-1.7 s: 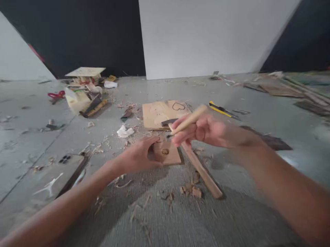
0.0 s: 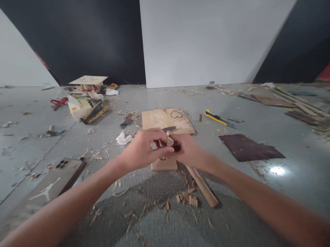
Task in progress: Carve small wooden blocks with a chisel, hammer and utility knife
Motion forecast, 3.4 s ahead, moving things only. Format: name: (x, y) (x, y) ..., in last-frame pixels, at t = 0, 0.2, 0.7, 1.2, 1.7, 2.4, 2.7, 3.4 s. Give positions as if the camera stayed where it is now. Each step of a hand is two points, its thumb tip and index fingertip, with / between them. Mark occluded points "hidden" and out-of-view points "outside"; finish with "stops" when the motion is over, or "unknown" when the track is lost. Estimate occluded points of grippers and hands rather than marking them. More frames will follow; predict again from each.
wooden-handled hammer: (193, 172) (193, 172) (202, 131) (200, 116) (170, 138) (171, 140) stops
left hand: (172, 149)/(169, 151) (176, 150)/(171, 152) (170, 134)/(165, 137) (171, 137)/(164, 141) (173, 142)/(161, 145) (171, 143)/(159, 146) (170, 144)/(160, 147) (170, 143)/(158, 144)
right hand: (164, 153)/(169, 151) (176, 161)/(179, 146) (207, 139)/(205, 147) (188, 143)/(189, 138) (169, 155)/(174, 149) (168, 156)/(172, 149) (167, 156)/(171, 150) (168, 156)/(167, 148)

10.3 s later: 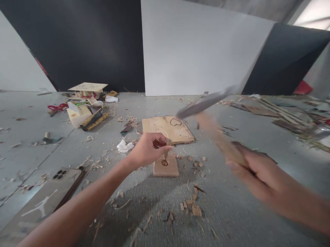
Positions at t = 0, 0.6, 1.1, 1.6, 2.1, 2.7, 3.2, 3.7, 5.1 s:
wooden-handled chisel: (167, 152) (163, 143) hidden hidden hidden hidden (157, 139) (162, 139) (172, 161)
wooden-handled hammer: (223, 142) (174, 146) (185, 146) (184, 149) (182, 148) (182, 148) (170, 146) (190, 143) (190, 143)
small wooden block with carved hole: (166, 165) (166, 165) (160, 157) (155, 148) (149, 138) (151, 140) (163, 159) (167, 160) (166, 136)
left hand: (172, 148)/(164, 152) (166, 136)/(164, 144) unknown
right hand: (224, 166)/(230, 173) (167, 158)/(171, 151) (181, 150)/(184, 154) (181, 153)/(184, 155) (181, 154)/(182, 154) (181, 154)/(182, 152) (181, 158)/(177, 153) (167, 166)/(164, 148) (181, 141)/(175, 150)

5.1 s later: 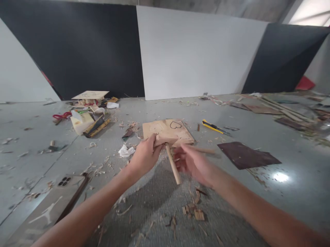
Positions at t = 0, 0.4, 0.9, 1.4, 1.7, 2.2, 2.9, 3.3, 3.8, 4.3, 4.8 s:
wooden-handled chisel: (173, 164) (170, 163) (170, 161) (172, 164) (172, 158) (176, 153) (166, 158) (169, 152) (160, 157) stops
small wooden block with carved hole: (165, 140) (168, 147) (165, 145) (168, 147) (166, 148) (169, 141) (163, 145) (166, 137) (158, 139) (157, 140) (156, 142)
left hand: (161, 144)/(160, 144) (166, 142)/(168, 146) (163, 138)/(165, 143) (174, 147)/(170, 141) (172, 145)/(161, 146) (160, 144)/(160, 139) (164, 140)/(156, 144) (159, 139)/(159, 134) (159, 135)/(151, 137) (152, 135)/(148, 139) (159, 139)/(154, 141)
right hand: (180, 144)/(174, 153) (165, 161)/(170, 172) (164, 159)/(170, 169) (164, 160)/(166, 167) (166, 156)/(169, 162) (169, 150)/(173, 155) (164, 153)/(167, 162) (160, 148)/(166, 152) (156, 147)/(160, 156) (160, 148)/(160, 155) (155, 147)/(158, 155)

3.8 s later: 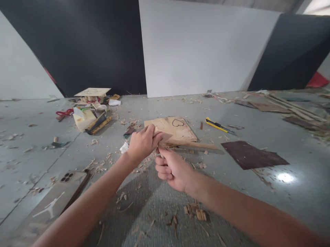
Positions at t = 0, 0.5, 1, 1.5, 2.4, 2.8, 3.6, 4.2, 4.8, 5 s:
wooden-handled chisel: (161, 155) (163, 154) (162, 153) (160, 151) (158, 152) (165, 159) (162, 145) (166, 146) (164, 147) (160, 148)
left hand: (160, 133)/(152, 135) (153, 133)/(149, 137) (160, 137)/(155, 138) (158, 129)/(150, 132) (159, 132)/(149, 135) (151, 131)/(147, 135) (159, 132)/(150, 137) (161, 135)/(153, 136) (162, 132)/(155, 134) (161, 136)/(154, 134)

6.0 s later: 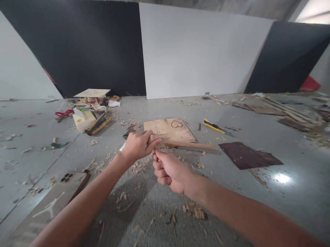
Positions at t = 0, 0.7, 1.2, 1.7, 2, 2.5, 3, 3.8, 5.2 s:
wooden-handled chisel: (156, 156) (156, 157) (156, 158) (155, 159) (155, 156) (156, 156) (154, 156) (179, 136) (174, 163)
small wooden block with carved hole: (157, 139) (157, 141) (157, 143) (156, 143) (156, 141) (156, 142) (155, 141) (158, 169) (167, 177)
left hand: (159, 139)/(150, 141) (159, 140)/(150, 142) (158, 141)/(150, 143) (159, 145)/(151, 142) (157, 139)/(149, 142) (159, 141)/(151, 142) (159, 142)/(150, 141) (163, 152)/(155, 164) (164, 186)/(162, 172)
right hand: (156, 151)/(157, 160) (156, 152)/(158, 160) (156, 154)/(158, 163) (156, 154)/(157, 163) (156, 152)/(158, 162) (156, 153)/(158, 161) (155, 151)/(156, 160) (178, 143)/(177, 133) (172, 163)/(182, 166)

